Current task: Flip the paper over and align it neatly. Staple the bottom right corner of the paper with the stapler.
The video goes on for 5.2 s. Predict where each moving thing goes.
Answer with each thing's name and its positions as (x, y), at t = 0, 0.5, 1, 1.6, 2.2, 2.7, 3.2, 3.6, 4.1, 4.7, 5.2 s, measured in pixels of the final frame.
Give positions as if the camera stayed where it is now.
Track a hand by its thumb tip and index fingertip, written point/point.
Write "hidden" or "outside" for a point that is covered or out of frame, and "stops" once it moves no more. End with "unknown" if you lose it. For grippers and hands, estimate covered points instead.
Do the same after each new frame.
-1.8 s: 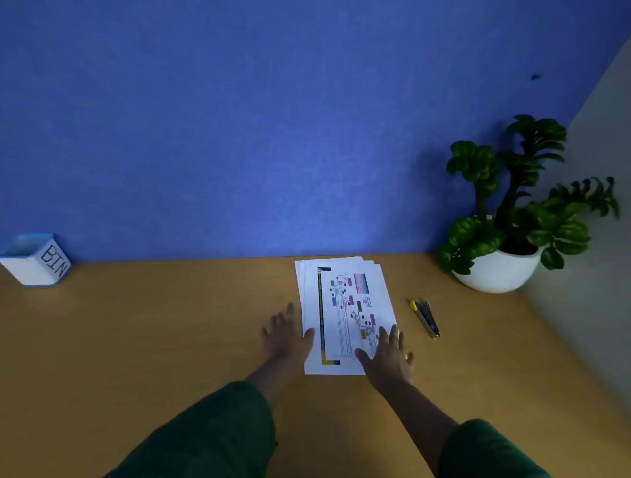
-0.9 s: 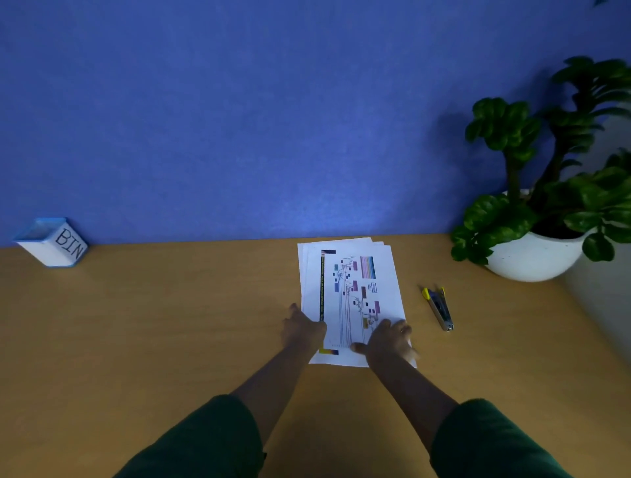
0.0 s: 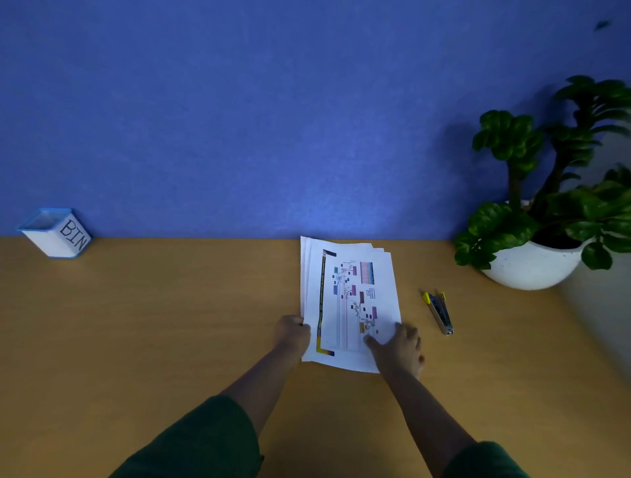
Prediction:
stack of printed paper sheets: (350, 304) (338, 289) (309, 294) (298, 287) (303, 268) (271, 241) (270, 309) (261, 304) (257, 302) stops
small metal stapler with yellow tips: (439, 312) (439, 312) (439, 312) (439, 312) (439, 312) (439, 312) (439, 312) (439, 312) (439, 312) (430, 310) (338, 291)
left hand: (303, 328)/(311, 333) (267, 299)/(274, 302) (223, 285)/(229, 296) (295, 237)/(293, 234) (272, 266)/(290, 269) (235, 222)/(267, 213) (267, 350)/(291, 326) (290, 359)/(288, 326) (287, 361)/(280, 333) (287, 359)/(280, 334) (285, 365)/(279, 329)
right hand: (364, 337)/(397, 323) (363, 274)/(398, 252) (356, 243)/(359, 247) (328, 219)/(327, 219) (317, 274)/(307, 262) (292, 248)/(287, 226) (311, 358)/(312, 344) (286, 361)/(298, 352) (418, 315)/(438, 305) (431, 322)/(441, 331) (356, 305)/(351, 304)

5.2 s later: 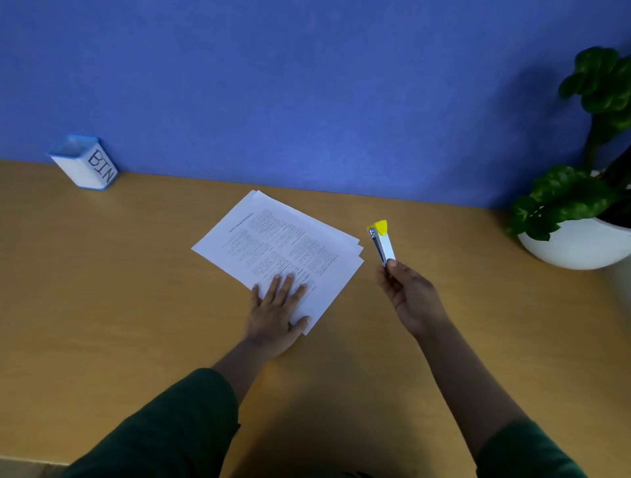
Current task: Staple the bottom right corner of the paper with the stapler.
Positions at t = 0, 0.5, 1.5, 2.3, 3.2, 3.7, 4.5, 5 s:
stack of printed paper sheets: (281, 254) (268, 271) (269, 269) (270, 269) (272, 269) (272, 268) (264, 269) (258, 266)
small metal stapler with yellow tips: (384, 245) (343, 292) (287, 329) (291, 327) (296, 324) (286, 325) (313, 302) (358, 308)
left hand: (309, 315)/(304, 280) (279, 336)/(283, 303) (282, 340)/(281, 299) (285, 348)/(284, 296) (284, 349)/(284, 295) (285, 348)/(285, 295) (291, 338)/(278, 287) (331, 278)/(295, 258)
right hand: (389, 264)/(384, 263) (372, 262)/(360, 266) (304, 333)/(298, 324) (296, 337)/(295, 327) (304, 335)/(303, 327) (291, 337)/(294, 329) (318, 315)/(322, 310) (366, 312)/(365, 311)

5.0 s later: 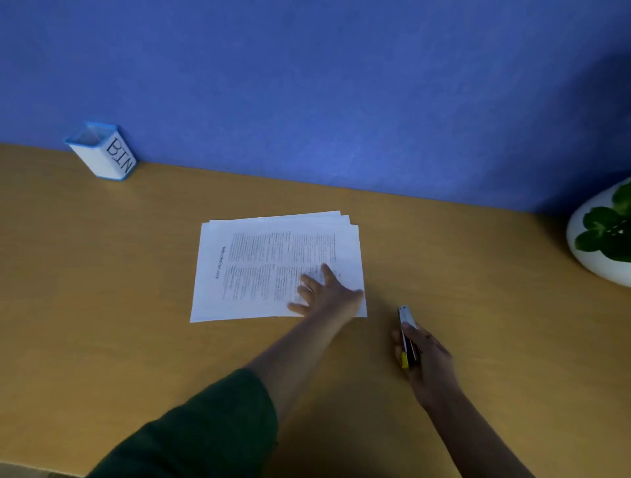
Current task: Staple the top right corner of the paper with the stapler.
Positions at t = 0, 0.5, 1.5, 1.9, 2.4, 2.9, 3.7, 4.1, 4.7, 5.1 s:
stack of printed paper sheets: (280, 268) (275, 277) (271, 279) (265, 274) (264, 274) (266, 272) (264, 274) stops
small metal stapler with yellow tips: (407, 337) (397, 338) (414, 344) (377, 293) (365, 288) (364, 286) (368, 287) (362, 285) (384, 291) (369, 287)
left hand: (361, 286)/(321, 262) (331, 307)/(297, 258) (356, 294)/(357, 270) (353, 294)/(357, 262) stops
right hand: (400, 328)/(398, 325) (393, 330)/(392, 346) (409, 335)/(409, 347) (374, 295)/(375, 287) (363, 289)/(369, 281) (365, 295)/(369, 278) (367, 293)/(375, 275) (361, 289)/(368, 273) (381, 288)/(388, 283) (367, 289)/(372, 277)

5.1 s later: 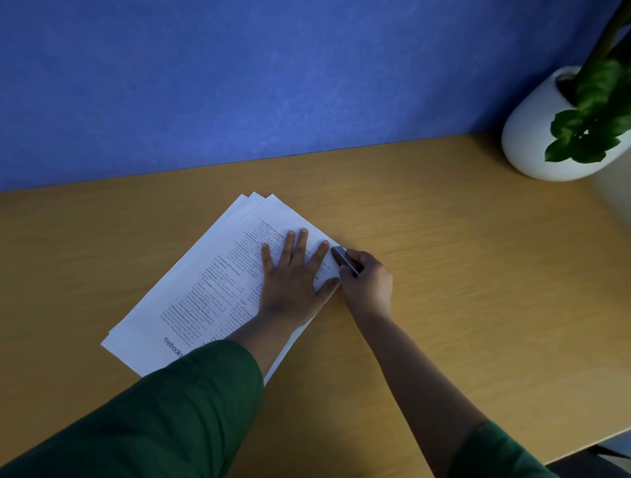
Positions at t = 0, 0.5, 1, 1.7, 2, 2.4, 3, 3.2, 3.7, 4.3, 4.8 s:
small metal stapler with yellow tips: (349, 263) (384, 255) (346, 265) (347, 260) (346, 262) (341, 265) (360, 262) (347, 264) (352, 253) (342, 263) (402, 258)
right hand: (349, 266)/(348, 251) (379, 251)/(379, 245) (348, 272)/(349, 250) (345, 268)/(346, 250) (346, 270)/(348, 250) (341, 278)/(339, 257) (358, 264)/(358, 247) (351, 272)/(347, 252) (352, 262)/(351, 240) (344, 274)/(341, 251) (401, 259)/(406, 244)

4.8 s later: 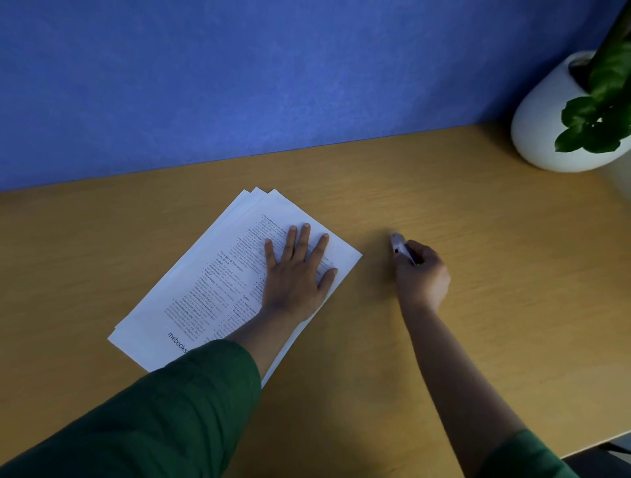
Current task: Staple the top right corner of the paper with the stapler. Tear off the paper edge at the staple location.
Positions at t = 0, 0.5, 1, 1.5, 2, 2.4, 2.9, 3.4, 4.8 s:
stack of printed paper sheets: (229, 291) (228, 291) (229, 298) (223, 301) (208, 321) (199, 346) (201, 343) (231, 328) (239, 312)
small metal stapler with yellow tips: (406, 253) (414, 258) (421, 266) stops
left hand: (334, 266)/(323, 231) (334, 268)/(313, 237) (332, 279)/(315, 238) (324, 295)/(314, 249) (314, 331)/(306, 268) (310, 336)/(308, 285) (309, 306)/(313, 289) (309, 286)/(318, 279) (312, 276)/(327, 270)
right hand: (405, 254)/(411, 239) (411, 251)/(412, 249) (333, 271)/(356, 250) (317, 287)/(346, 264) (319, 296)/(330, 302) (312, 321)/(315, 327) (309, 309)/(303, 320) (334, 273)/(333, 268) (342, 263)/(343, 268)

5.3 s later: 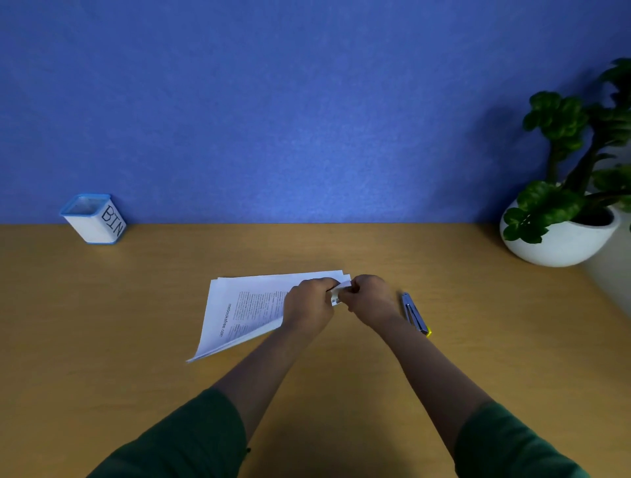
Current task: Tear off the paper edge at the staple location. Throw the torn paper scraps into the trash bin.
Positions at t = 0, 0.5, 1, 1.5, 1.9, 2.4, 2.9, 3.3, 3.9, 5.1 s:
stack of printed paper sheets: (271, 309) (274, 305) (273, 309) (276, 309) (282, 310) (335, 246) (324, 246) (323, 316) (319, 323) (319, 323)
left hand: (324, 293)/(340, 287) (327, 290)/(341, 285) (338, 281)/(337, 280) (342, 285)/(340, 291) (331, 289)/(331, 288) (346, 204)/(345, 201) (286, 158)/(275, 161) (258, 253)/(255, 244) (257, 281)/(260, 275) (174, 293)/(169, 284)
right hand: (347, 294)/(352, 302) (350, 290)/(348, 300) (349, 289)/(348, 295) (350, 289)/(348, 296) (358, 284)/(354, 289) (379, 288)/(375, 284) (369, 274)/(369, 278) (360, 300)/(360, 305) (352, 296)/(351, 303) (246, 262)/(246, 269)

